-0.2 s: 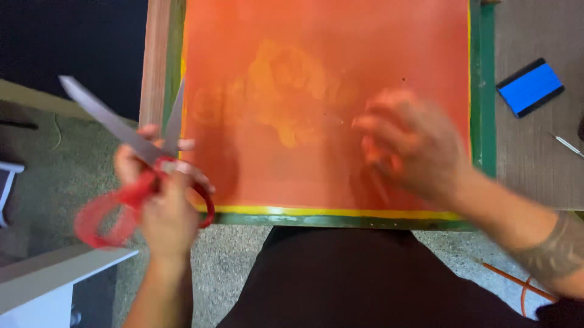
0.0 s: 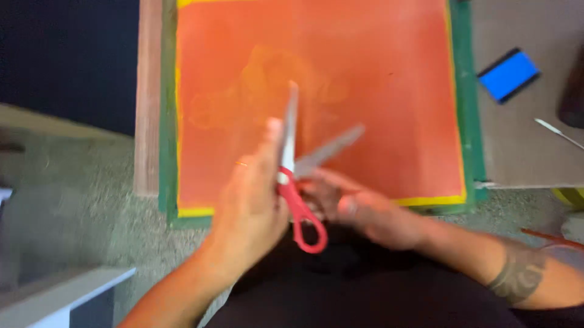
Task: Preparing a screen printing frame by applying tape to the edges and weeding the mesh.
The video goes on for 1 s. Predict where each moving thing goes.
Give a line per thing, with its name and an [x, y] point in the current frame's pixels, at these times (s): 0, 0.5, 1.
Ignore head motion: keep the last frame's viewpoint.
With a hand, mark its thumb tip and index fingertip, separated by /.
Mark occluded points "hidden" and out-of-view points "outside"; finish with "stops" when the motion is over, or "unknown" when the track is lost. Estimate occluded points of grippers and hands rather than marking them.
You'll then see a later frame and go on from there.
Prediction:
red-handled scissors: [288, 176] [423, 211] outside
left hand: [283, 187]/[270, 121] [331, 222]/[350, 196] [323, 204]/[329, 192]
right hand: [343, 206]/[279, 178] [417, 230]/[391, 190] outside

